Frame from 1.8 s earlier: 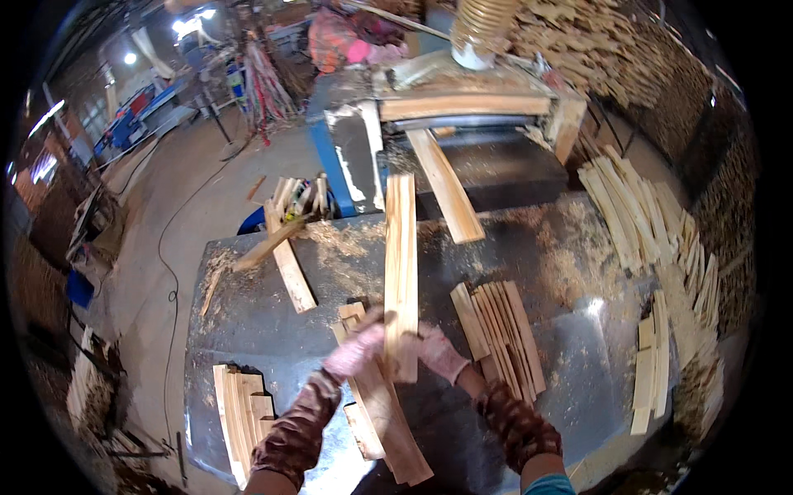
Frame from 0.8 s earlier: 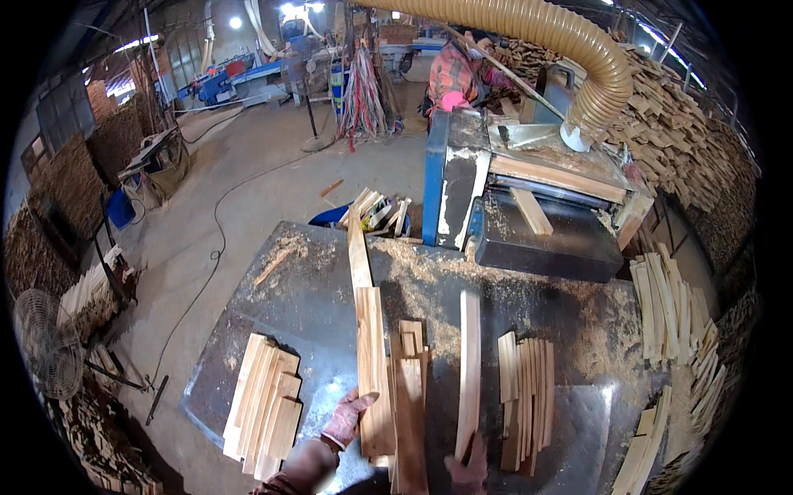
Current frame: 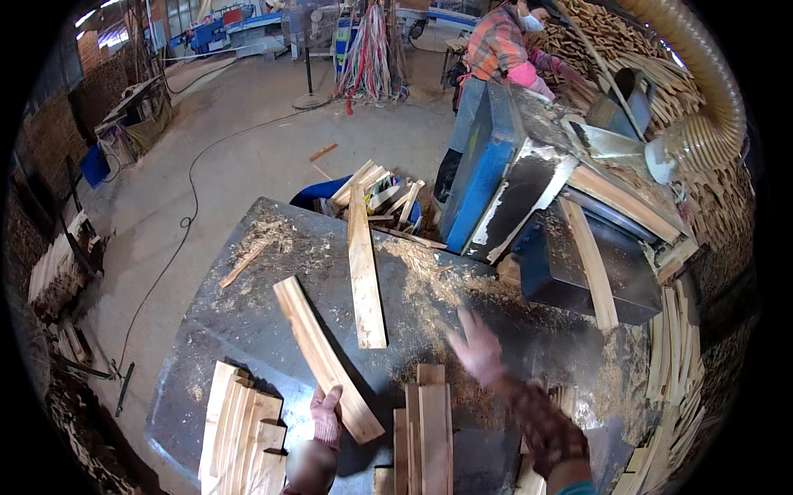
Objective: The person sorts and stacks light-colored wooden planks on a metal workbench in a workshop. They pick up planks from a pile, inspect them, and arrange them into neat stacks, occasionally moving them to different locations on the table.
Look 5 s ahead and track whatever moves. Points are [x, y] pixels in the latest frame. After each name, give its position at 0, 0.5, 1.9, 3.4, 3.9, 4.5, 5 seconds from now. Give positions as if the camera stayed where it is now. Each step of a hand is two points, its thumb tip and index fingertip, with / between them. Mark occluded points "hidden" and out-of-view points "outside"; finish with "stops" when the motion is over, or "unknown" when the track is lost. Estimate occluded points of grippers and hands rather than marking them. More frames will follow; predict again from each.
pale plank with brown streaks: [327, 359] [331, 360] [418, 430] [398, 480] [398, 478] hidden hidden
light wooden plank: [435, 439] [435, 439] [435, 439] [437, 485] outside stops
orange-brown plank: [409, 238] [398, 232] [389, 303] stops
pale plank with bark patch: [590, 262] [590, 262] [590, 262] [590, 262] [590, 262] [590, 262] [513, 356]
long tan plank: hidden hidden [626, 289] [626, 289] [611, 361] [496, 426] [408, 444]
left hand: [339, 392]/[336, 381] [341, 398]/[339, 388] outside/[419, 485] outside [394, 473]/[373, 451] [437, 477]/[444, 454] outside/[363, 470]
right hand: [453, 337]/[463, 314] [435, 243]/[437, 243] outside/[447, 494] outside [600, 427]/[587, 416] [490, 471]/[483, 466] [497, 417]/[497, 410]

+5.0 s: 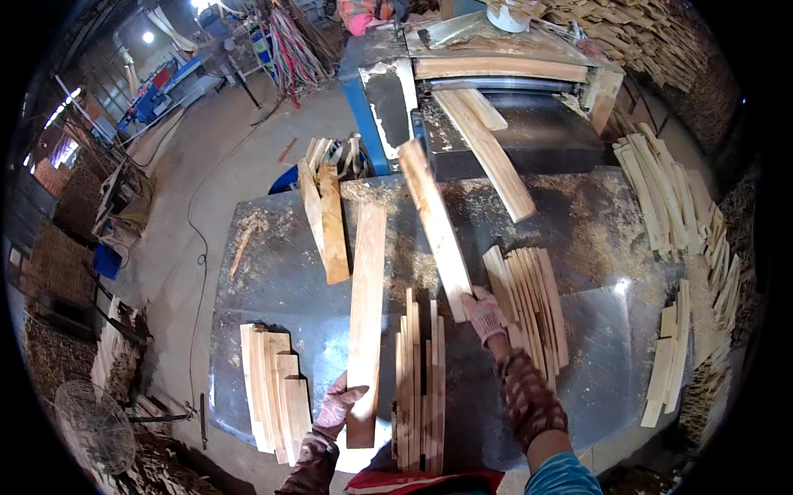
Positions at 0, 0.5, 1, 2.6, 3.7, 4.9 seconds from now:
pale plank with bark patch: [436, 229] [443, 313] [411, 288] [325, 223] stops
long tan plank: [365, 324] [391, 365] hidden [392, 383] stops
light wooden plank: [483, 109] [483, 109] [483, 109] [472, 250] [653, 357] [652, 383]
short whitish board: hidden hidden hidden hidden [496, 310] [428, 282]
medium pale board: hidden hidden hidden [512, 322] [505, 326] [455, 342]
left hand: [361, 392]/[358, 370] [401, 414]/[388, 392] [407, 348]/[412, 334] [365, 274]/[374, 263] [505, 317]/[473, 298] [444, 328]/[444, 319]
right hand: [465, 295]/[468, 291] [479, 368]/[473, 360] [518, 324]/[484, 323] [464, 334]/[461, 328] [638, 389]/[643, 381] [512, 372]/[513, 364]

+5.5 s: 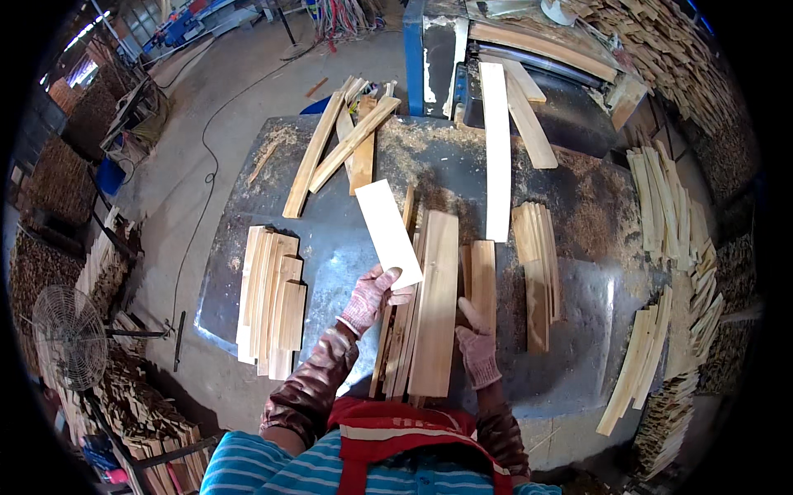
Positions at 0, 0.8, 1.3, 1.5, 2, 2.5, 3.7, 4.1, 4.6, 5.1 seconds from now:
smooth whitish plank: [520, 78] [520, 78] [520, 78] [520, 78] [520, 78] [520, 78] [520, 127] [496, 242] [500, 306] [453, 297]
short whitish board: [388, 233] [297, 316] hidden hidden hidden hidden hidden hidden hidden hidden
medium pale board: [435, 303] [397, 303] [305, 324] [295, 319] [333, 304] [333, 304] hidden hidden hidden hidden
medium tan board: [483, 291] [483, 302] [482, 294] [491, 307] [459, 282] [321, 311] [307, 320] stops
golden-brown grained board: [466, 272] [466, 272] [466, 272] [466, 272] [466, 272] [480, 299] [352, 218] [338, 172] [297, 224] [351, 287]
left hand: [397, 272]/[403, 266] [384, 310]/[385, 309] [305, 333]/[297, 330] [294, 335]/[281, 331] [404, 308]/[406, 296] [318, 327]/[308, 319] [351, 258]/[368, 247] [355, 250]/[355, 245] [324, 282]/[320, 284] [366, 301]/[369, 306]
right hand: [448, 330]/[454, 306] [398, 331]/[405, 315] [478, 345]/[498, 321] [503, 337]/[485, 326] [482, 321]/[451, 312] [477, 351]/[489, 339] [520, 207]/[532, 197] [494, 315]/[497, 313] [492, 350]/[490, 358] [475, 352]/[473, 354]

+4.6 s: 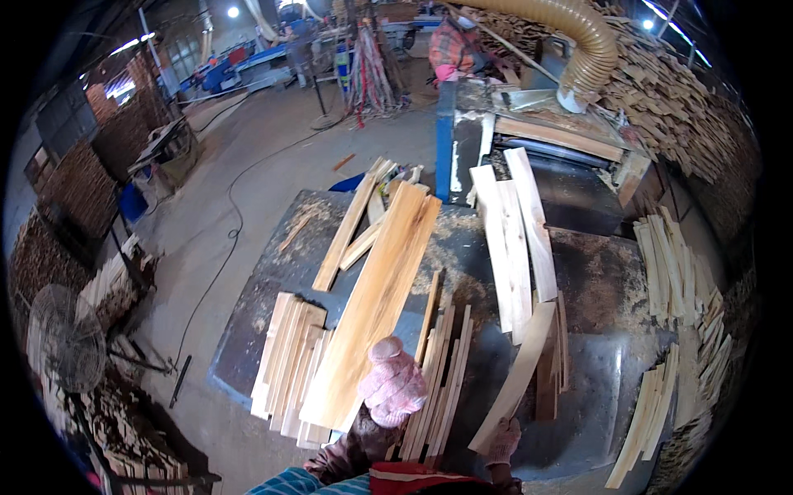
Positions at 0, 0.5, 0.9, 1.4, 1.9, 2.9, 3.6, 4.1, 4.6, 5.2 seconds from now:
long whitish plank: [491, 247] [491, 247] [491, 247] [491, 247] [491, 247] [491, 247] [491, 247] [483, 262] [490, 319] [383, 328]
pale knotted plank: [514, 260] [514, 260] [514, 260] [514, 260] [514, 260] [511, 260] [481, 312] [423, 308] [408, 337] [330, 351]
smooth whitish plank: [514, 377] [477, 367] [382, 344] [347, 358] [322, 343] [323, 340] [323, 340] [323, 340] [323, 340] hidden
pale plank with notched edge: [533, 223] [533, 223] [533, 223] [533, 223] [531, 221] [472, 292] [324, 353] [324, 360] [324, 360] hidden
golden-brown grained board: [372, 309] [381, 363] [406, 350] hidden hidden hidden hidden hidden hidden hidden
left hand: [372, 355]/[369, 356] [393, 373]/[393, 378] [395, 380]/[395, 376] [331, 399]/[317, 387] [311, 384]/[284, 369] [458, 318]/[459, 316] [349, 364]/[332, 351] [406, 312]/[432, 319] [402, 341]/[406, 339] [380, 360]/[374, 350]
right hand: [503, 419]/[501, 426] [489, 420]/[487, 422] [411, 408]/[421, 408] [528, 315]/[550, 302] [542, 292]/[549, 285] [495, 336]/[509, 323] [464, 369]/[477, 354] [488, 327]/[507, 304] [504, 377]/[489, 375] [441, 385]/[452, 362]

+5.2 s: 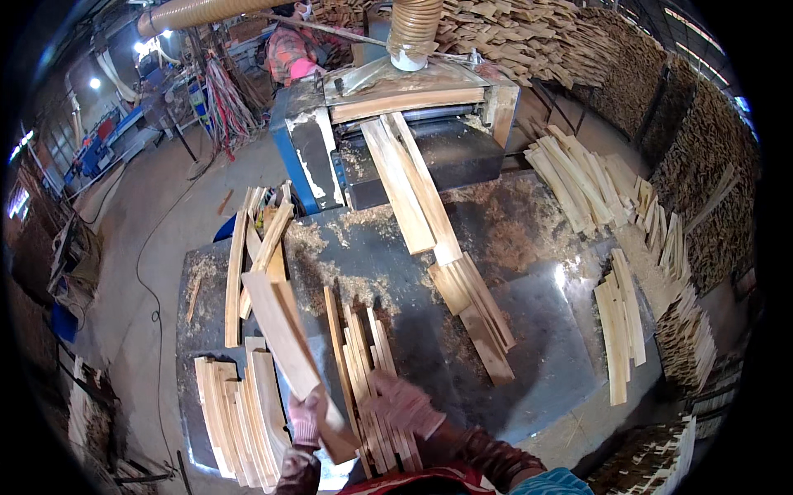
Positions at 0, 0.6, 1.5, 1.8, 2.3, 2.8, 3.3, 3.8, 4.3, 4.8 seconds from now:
long whitish plank: [297, 365] [279, 396] [278, 417] [278, 417] [278, 417] hidden hidden hidden hidden hidden
light grained plank: [396, 186] [394, 196] [261, 305] [248, 252] stops
cream-colored plank: [428, 192] [428, 192] [375, 211] [380, 218] [318, 282] [289, 413] stops
rough-edged light plank: hidden [414, 129] [414, 129] [414, 129] [393, 165] [418, 355] [378, 351] [240, 344] [230, 267] [230, 267]
tan wooden plank: hidden hidden [391, 149] [391, 149] [391, 149] [391, 149] [391, 149] [391, 149] [381, 166] [380, 173]
left hand: [315, 392]/[307, 384] [285, 417]/[260, 405] [272, 358]/[269, 344] [312, 300]/[289, 275] [330, 321]/[327, 313] [307, 456]/[288, 446] [358, 389]/[357, 374] [215, 350]/[220, 348] [311, 327]/[315, 325] [372, 221]/[372, 219]
right hand: [373, 400]/[376, 373] [427, 254]/[433, 247] [377, 262]/[400, 253] [377, 250]/[378, 247] [422, 220]/[431, 188] [451, 397]/[450, 394] [448, 409]/[441, 407] [424, 269]/[436, 252] [400, 203]/[418, 189] [417, 185]/[433, 167]

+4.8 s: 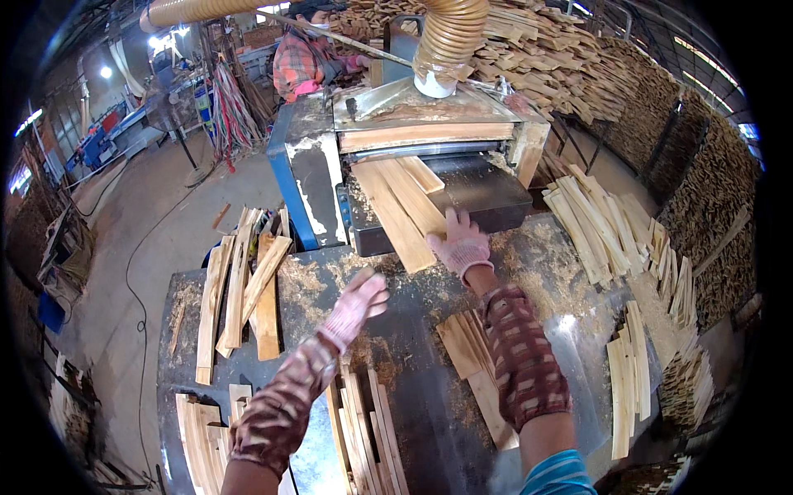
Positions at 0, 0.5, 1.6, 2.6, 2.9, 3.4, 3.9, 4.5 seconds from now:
tan wooden plank: [392, 217] [364, 240] [340, 439] [339, 441] [339, 441] [339, 441] [339, 441] hidden
tan wooden plank: [415, 198] [415, 219] [408, 413] [290, 413] [282, 457] [283, 463] [283, 463] hidden
light streaked plank: [421, 173] [421, 173] [421, 173] [406, 287] [430, 362] [319, 407] [232, 295] hidden
pale plank with dark knot: hidden hidden [419, 205] [419, 205] [419, 205] [419, 205] [403, 222] [414, 464]
left hand: [380, 277]/[378, 270] [371, 275]/[378, 278] [348, 480]/[340, 468] [297, 472]/[285, 452] outside [342, 442]/[345, 431] [238, 347]/[220, 331] [418, 443]/[414, 433]
right hand: [435, 235]/[453, 213] [438, 281]/[461, 253] [438, 451]/[436, 449] [423, 368]/[445, 337] [433, 431]/[463, 403] [357, 481]/[371, 452] [417, 281]/[439, 252] outside/[402, 494]

